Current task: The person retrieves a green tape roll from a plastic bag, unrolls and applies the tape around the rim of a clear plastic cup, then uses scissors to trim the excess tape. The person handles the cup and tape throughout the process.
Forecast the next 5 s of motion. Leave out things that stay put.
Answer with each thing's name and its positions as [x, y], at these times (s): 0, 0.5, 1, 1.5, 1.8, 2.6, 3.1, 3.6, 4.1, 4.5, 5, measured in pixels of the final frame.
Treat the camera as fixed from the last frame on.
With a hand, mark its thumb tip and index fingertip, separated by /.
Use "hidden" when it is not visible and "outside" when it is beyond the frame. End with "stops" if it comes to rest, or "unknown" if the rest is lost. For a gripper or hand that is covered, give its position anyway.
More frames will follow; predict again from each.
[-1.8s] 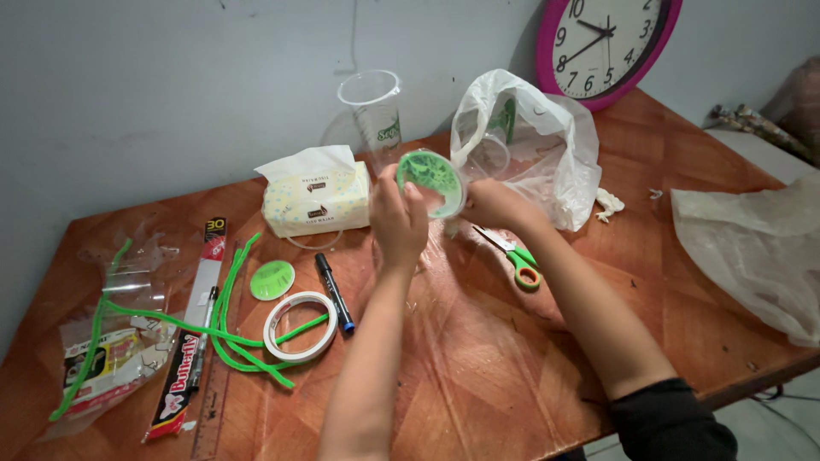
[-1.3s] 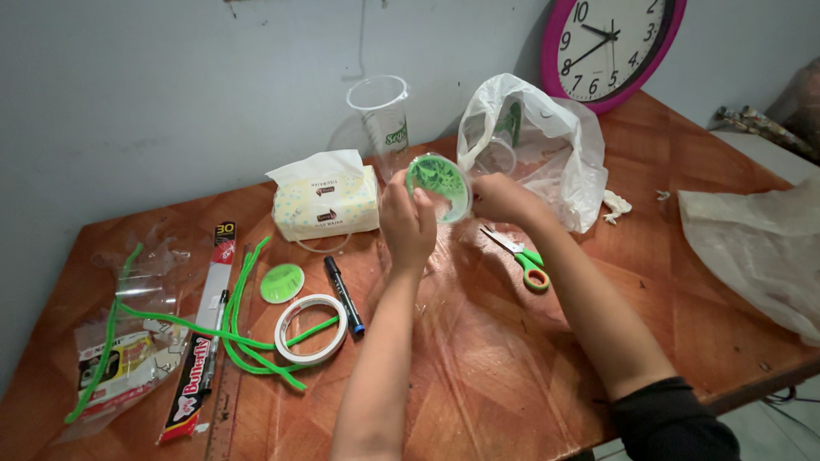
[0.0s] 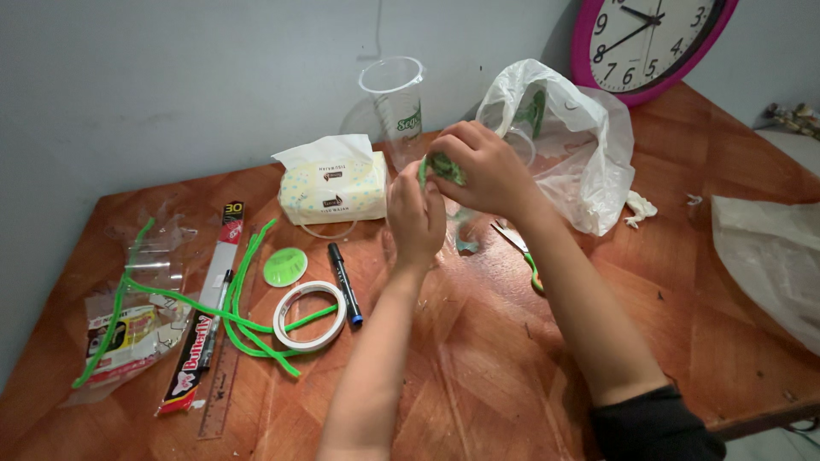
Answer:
green printed cup seal film: [442, 168] [444, 169] [448, 167] [453, 165] [453, 165] [448, 162] [454, 163] [459, 160] stops
left hand: [432, 184]/[423, 161] [429, 184]/[421, 161] [429, 184]/[422, 160] [430, 187]/[424, 162] [430, 186]/[423, 161] [431, 166]/[421, 153] stops
right hand: [431, 178]/[438, 151] [431, 172]/[436, 158] [432, 168]/[439, 158] [438, 162]/[447, 156] [443, 156]/[451, 153] [437, 158]/[439, 147] [436, 160]/[440, 151] [440, 156]/[445, 149] [445, 149]/[451, 146] stops

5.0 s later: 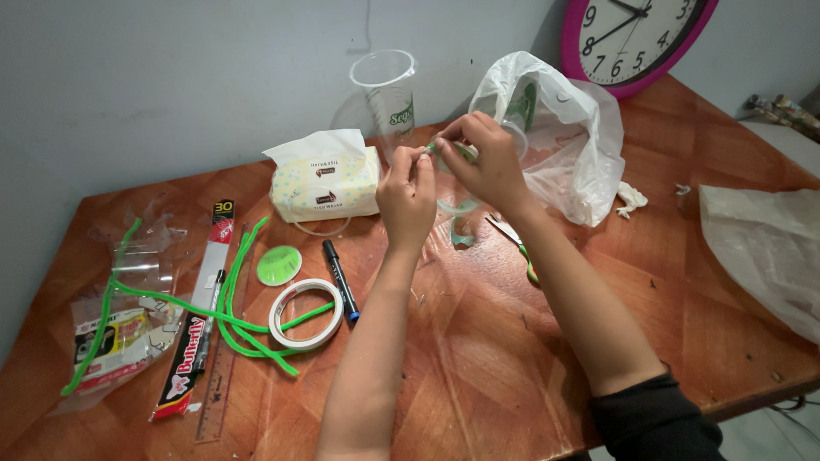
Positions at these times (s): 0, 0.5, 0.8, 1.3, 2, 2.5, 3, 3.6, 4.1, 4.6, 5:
green printed cup seal film: [452, 151] [454, 151] [454, 151] [453, 152] [448, 146] [441, 143] [440, 137] [430, 142] [435, 149] [438, 148] [441, 143]
left hand: [423, 158]/[423, 155] [424, 158]/[424, 155] [426, 158]/[425, 155] [420, 159]/[419, 154] [420, 158]/[419, 155] [412, 159]/[409, 151] [424, 158]/[411, 142] [427, 154]/[407, 137] [426, 159]/[422, 139] [429, 163]/[428, 139] [429, 163]/[431, 140]
right hand: [441, 142]/[447, 138] [442, 142]/[449, 140] [445, 138]/[454, 139] [435, 146]/[446, 133] [441, 132]/[451, 131] [428, 146]/[448, 114] [446, 137]/[449, 127] [439, 150]/[438, 138] [432, 164]/[429, 146] [436, 155]/[433, 144] [440, 149]/[438, 138]

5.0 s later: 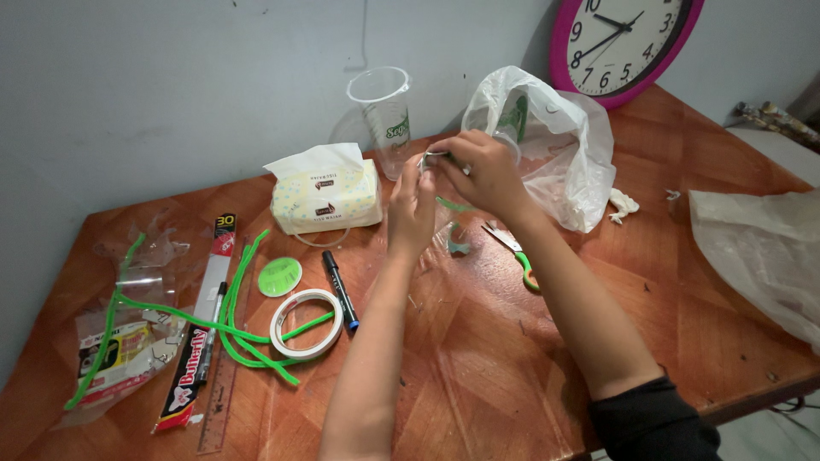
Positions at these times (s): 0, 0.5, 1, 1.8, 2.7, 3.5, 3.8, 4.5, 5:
green printed cup seal film: [437, 155] [442, 153] [443, 155] [439, 164] [453, 145] [445, 155] [443, 164] [442, 161] [452, 147]
right hand: [436, 161]/[434, 150] [445, 147]/[445, 140] [436, 163]/[441, 146] [434, 170]/[431, 157] [440, 148]/[455, 145] [437, 167]/[443, 147] [436, 171]/[437, 158] [434, 170]/[436, 158] [438, 156]/[451, 150]

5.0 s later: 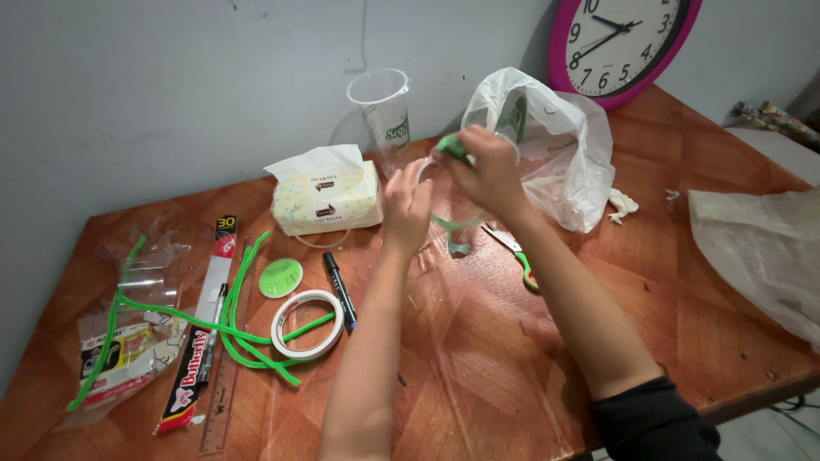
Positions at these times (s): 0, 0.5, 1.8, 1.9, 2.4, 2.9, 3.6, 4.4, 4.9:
green printed cup seal film: [451, 147] [450, 147] [440, 164] [440, 163] [441, 157] [443, 152] [446, 145] [460, 137] [449, 144]
left hand: [426, 183]/[427, 162] [423, 181]/[424, 162] [419, 176]/[420, 142] [419, 179]/[419, 145] [416, 180]/[421, 144] [417, 180]/[422, 147] [419, 178]/[424, 154] [420, 177]/[424, 156] [416, 175]/[418, 152]

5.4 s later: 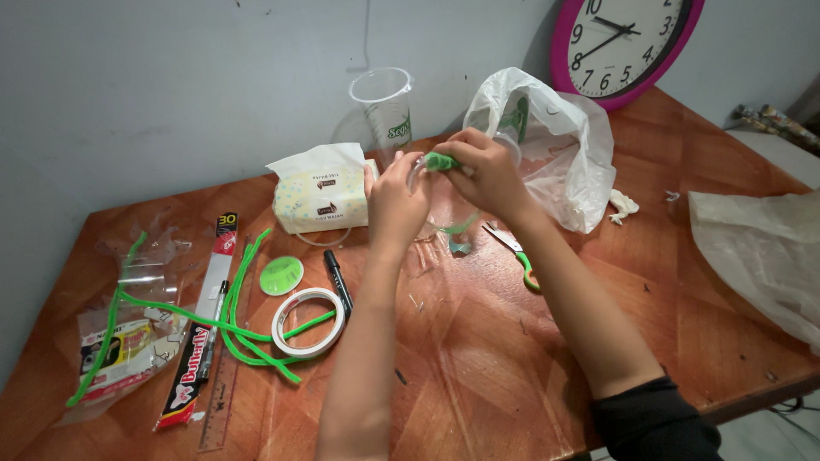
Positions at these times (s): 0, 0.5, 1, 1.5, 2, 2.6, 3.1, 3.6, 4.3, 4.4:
clear plastic cup: [443, 207] [445, 207] [447, 205] [447, 204] [448, 208] [447, 208] [448, 206] [450, 206] [456, 207] [462, 204]
green printed cup seal film: [441, 161] [443, 160] [454, 145] [468, 132] [458, 133] [452, 147] [455, 146] [460, 138] [479, 126] [488, 123]
left hand: [425, 170]/[423, 157] [421, 177]/[422, 152] [422, 177]/[421, 154] [426, 173]/[422, 154] [428, 170]/[429, 157] [426, 169]/[431, 156] [429, 171]/[436, 161] [430, 168]/[432, 162] [434, 169]/[436, 168] [438, 174]/[438, 172]
right hand: [440, 166]/[436, 150] [448, 160]/[441, 147] [443, 154]/[450, 145] [448, 143]/[453, 140] [439, 153]/[442, 148] [438, 162]/[442, 145] [438, 155]/[449, 146] [443, 151]/[450, 143] [460, 134]/[472, 138] [467, 129]/[477, 135]

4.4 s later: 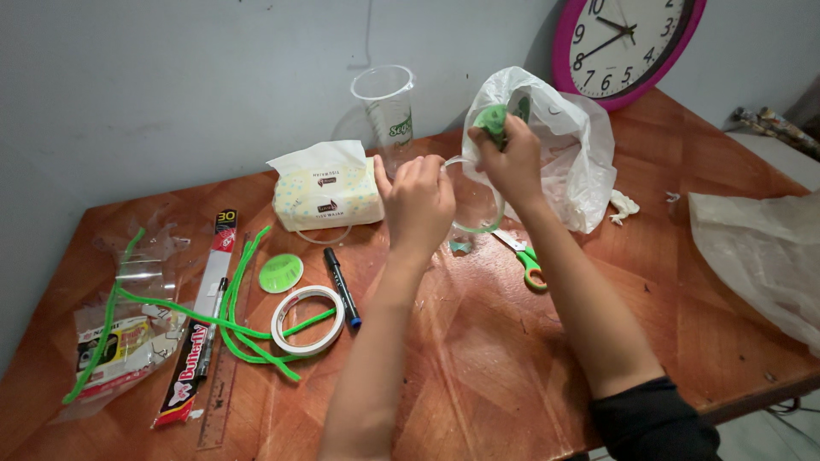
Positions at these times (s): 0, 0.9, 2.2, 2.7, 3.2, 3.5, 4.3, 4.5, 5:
clear plastic cup: [465, 204] [450, 201] [448, 207] [454, 206] [457, 204] [457, 204] [458, 211] stops
green printed cup seal film: [492, 123] [491, 123] [475, 157] [475, 152] [482, 143] [477, 148] [470, 165] stops
left hand: [441, 173]/[442, 171] [425, 168]/[421, 171] [434, 172]/[423, 159] [436, 174]/[436, 170] [433, 171]/[433, 173] [434, 172]/[433, 170] [443, 173]/[442, 159] [440, 172]/[438, 153] [438, 174]/[436, 154]
right hand: [471, 129]/[480, 134] [472, 130]/[484, 134] [455, 163]/[450, 148] [450, 161]/[447, 152] [462, 152]/[454, 141] [458, 150]/[449, 144] [447, 162]/[443, 150] stops

